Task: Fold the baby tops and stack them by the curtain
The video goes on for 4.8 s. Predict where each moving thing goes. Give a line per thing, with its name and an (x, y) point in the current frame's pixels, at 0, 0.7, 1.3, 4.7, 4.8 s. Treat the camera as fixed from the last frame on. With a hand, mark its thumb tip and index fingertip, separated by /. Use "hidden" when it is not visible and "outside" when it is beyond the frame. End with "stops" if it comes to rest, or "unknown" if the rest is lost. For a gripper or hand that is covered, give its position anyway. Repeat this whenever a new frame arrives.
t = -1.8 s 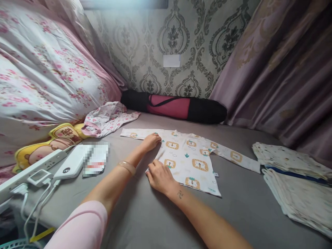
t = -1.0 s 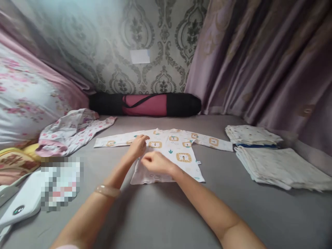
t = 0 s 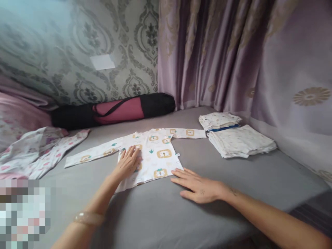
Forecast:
left hand: (140, 157)/(141, 148) (183, 171)/(182, 169) (182, 167)/(182, 171) (135, 138)/(137, 133) (135, 139)/(138, 134)
right hand: (181, 192)/(170, 180) (200, 131)/(199, 132) (198, 120)/(198, 119) (152, 133)/(155, 128) (150, 134)/(154, 128)

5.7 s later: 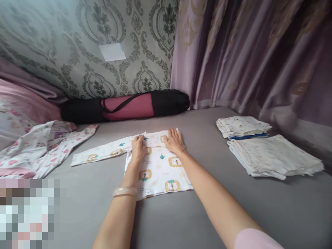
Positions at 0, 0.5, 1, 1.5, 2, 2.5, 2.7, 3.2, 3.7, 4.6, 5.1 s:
left hand: (142, 145)/(145, 137) (140, 147)/(143, 139) (152, 140)/(150, 134) (153, 143)/(149, 137) (151, 144)/(149, 137) (163, 147)/(165, 145) (179, 150)/(181, 152) (181, 151)/(184, 147) (181, 158)/(184, 155) (212, 248)/(205, 204) (91, 162)/(96, 164)
right hand: (165, 136)/(169, 130) (167, 136)/(174, 130) (152, 143)/(153, 135) (164, 138)/(170, 131) (172, 138)/(175, 131) (190, 156)/(190, 160) (192, 174)/(196, 183) (195, 183)/(197, 188) (194, 178)/(197, 180) (171, 157)/(168, 146) (161, 195)/(156, 192)

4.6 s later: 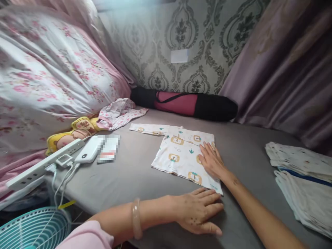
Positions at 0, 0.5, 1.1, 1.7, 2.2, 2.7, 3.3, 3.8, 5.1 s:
white lion-print baby top: (187, 154) (187, 154) (188, 151) (187, 150) (186, 149) (188, 150) (185, 145) (188, 153) (187, 152)
left hand: (226, 239)/(227, 206) (143, 132)/(144, 135) (135, 126)/(132, 125) (140, 107)/(138, 107) (141, 103)/(139, 103) (138, 107)/(136, 107) (163, 96)/(161, 97) (183, 117)/(184, 117) unknown
right hand: (200, 155)/(200, 146) (186, 178)/(181, 175) (156, 166)/(154, 168) (168, 139)/(165, 138) (172, 129)/(170, 129) (164, 130)/(170, 126) (168, 130)/(172, 124) (208, 129)/(200, 132) (209, 135)/(207, 134)

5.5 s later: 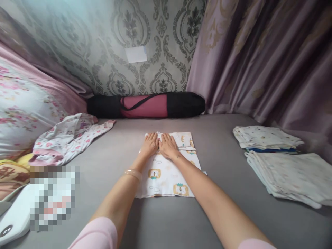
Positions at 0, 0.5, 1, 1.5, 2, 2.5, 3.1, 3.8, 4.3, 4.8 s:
white lion-print baby top: (167, 159) (167, 159) (167, 159) (167, 159) (167, 159) (167, 159) (168, 161) (168, 162) (168, 161) (172, 179)
left hand: (159, 140)/(157, 134) (159, 140)/(156, 135) (158, 140)/(153, 135) (160, 142)/(160, 135) (160, 151)/(161, 143) (159, 206)/(168, 195) (134, 201)/(139, 195) (132, 194)/(137, 185) (133, 197)/(139, 189) unknown
right hand: (160, 141)/(162, 134) (173, 142)/(180, 133) (178, 142)/(181, 134) (175, 140)/(174, 134) (186, 148)/(182, 139) (202, 204)/(190, 193) (213, 201)/(207, 202) (212, 194)/(202, 190) (212, 191)/(202, 191) (232, 228)/(218, 229)

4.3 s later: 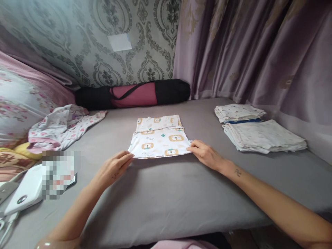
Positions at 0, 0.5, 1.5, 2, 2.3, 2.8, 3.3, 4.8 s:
white lion-print baby top: (159, 136) (163, 149) (163, 139) stops
right hand: (194, 150)/(187, 153) (206, 168)/(197, 173) (188, 126)/(186, 124) (184, 122)/(182, 121) (184, 124)/(182, 123) (185, 125)/(185, 124) (163, 133)/(161, 128) (173, 130)/(175, 123)

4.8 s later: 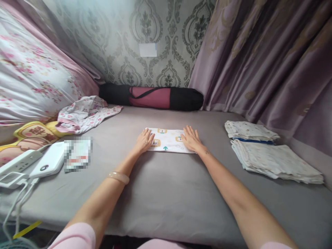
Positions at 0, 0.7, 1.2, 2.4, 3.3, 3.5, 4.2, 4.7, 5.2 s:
white lion-print baby top: (169, 140) (169, 140) (169, 140) (169, 140) (169, 140) (169, 140) (170, 140) (170, 140) (174, 133)
left hand: (153, 135)/(152, 131) (151, 139)/(150, 133) (150, 139)/(151, 134) (138, 132)/(140, 129) (161, 137)/(162, 131) (163, 139)/(164, 133) (154, 131)/(155, 129) (154, 131)/(155, 131) (155, 121)/(155, 120)
right hand: (181, 136)/(184, 129) (173, 137)/(174, 129) (162, 137)/(163, 129) (142, 137)/(144, 131) (170, 136)/(173, 129) (171, 136)/(173, 130) (190, 132)/(188, 129) (189, 133)/(187, 132) (194, 127)/(192, 125)

